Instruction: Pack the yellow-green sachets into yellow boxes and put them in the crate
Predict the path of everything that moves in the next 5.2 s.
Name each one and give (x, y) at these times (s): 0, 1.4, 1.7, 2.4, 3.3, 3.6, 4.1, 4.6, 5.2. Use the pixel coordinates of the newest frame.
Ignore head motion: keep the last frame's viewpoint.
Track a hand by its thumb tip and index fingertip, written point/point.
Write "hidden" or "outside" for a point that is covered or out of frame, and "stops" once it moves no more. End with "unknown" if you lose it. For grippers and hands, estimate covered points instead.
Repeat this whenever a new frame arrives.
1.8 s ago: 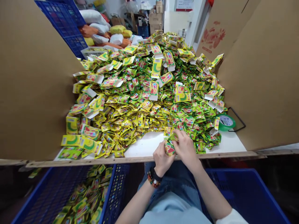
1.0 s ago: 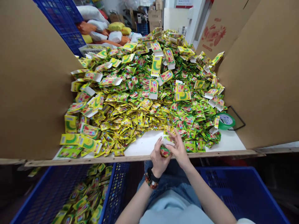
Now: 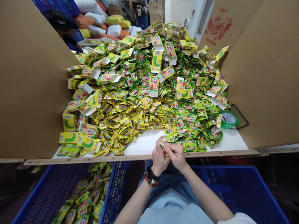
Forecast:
yellow box: (165, 148) (162, 150) (55, 192) hidden hidden hidden hidden hidden hidden
yellow box: (154, 85) (154, 85) (154, 85) (154, 85) (152, 92) (165, 129) (169, 150) stops
bunch of yellow-green sachets: hidden hidden (168, 129) (172, 138) (188, 138) (186, 127) (172, 143) hidden hidden
left hand: (168, 149)/(162, 138) (165, 152)/(161, 139) (87, 167)/(67, 168) (164, 140)/(165, 139) (154, 101)/(158, 92) (163, 135)/(164, 122) (171, 152)/(168, 141) (172, 152)/(165, 141) (172, 154)/(164, 143)
right hand: (165, 148)/(161, 141) (162, 154)/(157, 144) (171, 131)/(166, 123) (174, 137)/(175, 136) (189, 138)/(188, 136) (187, 128)/(186, 125) (173, 142)/(166, 141) (170, 146)/(163, 144) (166, 150)/(163, 140)

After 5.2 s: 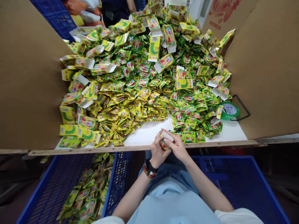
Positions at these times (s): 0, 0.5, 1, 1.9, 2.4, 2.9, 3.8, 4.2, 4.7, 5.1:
yellow box: (165, 141) (164, 141) (65, 182) hidden hidden hidden hidden hidden hidden hidden
yellow box: (184, 84) (184, 84) (184, 84) (184, 84) (184, 84) (182, 98) (169, 138) (169, 141) (168, 140) (161, 141)
bunch of yellow-green sachets: hidden hidden (177, 123) (167, 124) (198, 130) (190, 130) (173, 130) hidden hidden hidden
left hand: (170, 144)/(161, 134) (167, 143)/(162, 131) (87, 162)/(68, 161) (165, 123)/(166, 121) (183, 102)/(182, 97) (175, 103)/(178, 100) (173, 142)/(168, 130) (174, 143)/(168, 134) (171, 142)/(166, 130) (162, 143)/(157, 133)
right hand: (163, 140)/(160, 130) (162, 144)/(158, 134) (178, 127)/(175, 120) (167, 128)/(166, 117) (196, 128)/(196, 127) unknown

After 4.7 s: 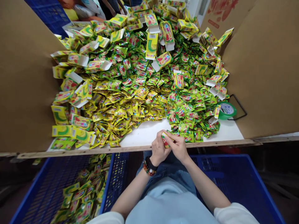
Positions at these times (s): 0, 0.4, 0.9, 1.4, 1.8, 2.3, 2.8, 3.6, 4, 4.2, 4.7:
yellow box: (166, 141) (159, 143) hidden hidden hidden hidden hidden hidden hidden hidden hidden
yellow box: (178, 80) (178, 80) (178, 80) (178, 80) (178, 80) (178, 80) (178, 80) (178, 80) (178, 80) (181, 76) (166, 92)
bunch of yellow-green sachets: hidden hidden (180, 124) (188, 123) (171, 127) (167, 132) (171, 133) (160, 131) (181, 130) (189, 134) (195, 128)
left hand: (169, 143)/(164, 131) (160, 145)/(154, 134) (150, 134)/(150, 135) (171, 125)/(174, 123) (166, 130)/(165, 125) (168, 134)/(165, 135) (163, 134)/(162, 134) (161, 138)/(160, 132) (175, 118)/(175, 119) (180, 82)/(174, 79) (161, 94)/(162, 93)
right hand: (165, 138)/(162, 131) (162, 145)/(157, 135) (179, 124)/(177, 123) (189, 125)/(189, 118) (175, 127)/(176, 123) (167, 132)/(167, 132) (172, 133)/(175, 131) (161, 131)/(161, 129) (178, 132)/(178, 129) (187, 135)/(187, 132) (194, 129)/(193, 125)

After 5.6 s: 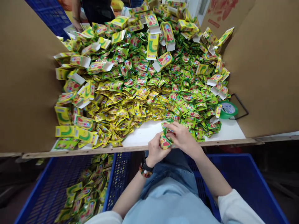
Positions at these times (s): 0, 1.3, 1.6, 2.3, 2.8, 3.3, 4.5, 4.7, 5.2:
yellow box: (165, 141) (161, 139) (160, 140) (141, 147) hidden hidden hidden hidden hidden
yellow box: (218, 111) (218, 111) (218, 111) (218, 111) (218, 111) (218, 111) (218, 111) (219, 109) (177, 123)
bunch of yellow-green sachets: hidden hidden hidden hidden (173, 122) (176, 128) (216, 133) (220, 135) (214, 127)
left hand: (169, 145)/(166, 134) (168, 145)/(161, 136) (164, 142)/(160, 133) (145, 144)/(136, 140) (133, 118)/(131, 116) (146, 118)/(146, 114) (203, 111)/(211, 110) (220, 113)/(225, 115) (177, 123)/(178, 114)
right hand: (169, 133)/(161, 128) (163, 139)/(158, 131) (160, 139)/(157, 134) (166, 139)/(161, 129) (175, 122)/(171, 120) (173, 129)/(171, 127) (214, 131)/(214, 129) (219, 135)/(221, 133) (207, 128)/(213, 125)

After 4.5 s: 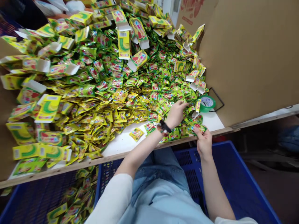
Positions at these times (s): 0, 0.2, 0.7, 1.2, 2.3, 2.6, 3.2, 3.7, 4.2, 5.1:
yellow box: (198, 106) (198, 105) (159, 125) (151, 138) (144, 143) (145, 144) (144, 143) (55, 181) hidden hidden
bunch of yellow-green sachets: (197, 129) (200, 131) (191, 124) (153, 130) hidden hidden hidden hidden hidden hidden
bunch of yellow-green sachets: hidden hidden hidden hidden hidden hidden hidden (162, 121) (157, 121) (157, 131)
left hand: (183, 109)/(190, 107) (199, 109)/(204, 110) (158, 125)/(159, 115) (154, 143)/(150, 130) (151, 145)/(141, 137) (153, 145)/(142, 137) (148, 144)/(143, 135) (81, 165)/(63, 170) (137, 135)/(136, 133) (72, 114)/(57, 112)
right hand: (194, 127)/(195, 126) (199, 131)/(201, 128) (185, 127)/(190, 123) (155, 133)/(150, 132) (146, 141)/(147, 128) (143, 145)/(138, 137) (142, 147)/(137, 137) (162, 127)/(158, 122) (159, 119)/(157, 117) (155, 129)/(156, 128)

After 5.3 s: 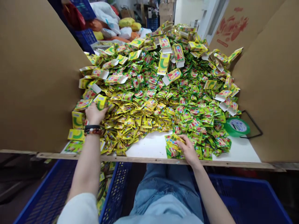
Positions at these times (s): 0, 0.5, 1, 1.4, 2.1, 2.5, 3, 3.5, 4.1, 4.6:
yellow box: (93, 110) (149, 138) (152, 145) (156, 148) (154, 148) (163, 148) (163, 145) (164, 149) (164, 153) (166, 154)
bunch of yellow-green sachets: (175, 141) (169, 140) (173, 149) (175, 151) (175, 136) (173, 136) (177, 135) (167, 144) hidden hidden
left hand: (110, 106)/(98, 105) (157, 149)/(154, 131) (160, 157)/(157, 138) (162, 160)/(153, 137) (160, 152)/(158, 147) (172, 148)/(170, 141) (167, 152)/(163, 143) (167, 153)/(165, 143) (167, 152)/(165, 145) (169, 155)/(163, 147)
right hand: (178, 140)/(177, 138) (169, 140)/(169, 134) (171, 148)/(172, 144) (173, 148)/(174, 145) (172, 132)/(171, 132) (170, 136)/(168, 136) (179, 134)/(178, 130) (169, 142)/(164, 144) (165, 150)/(160, 145) (166, 150)/(166, 138)

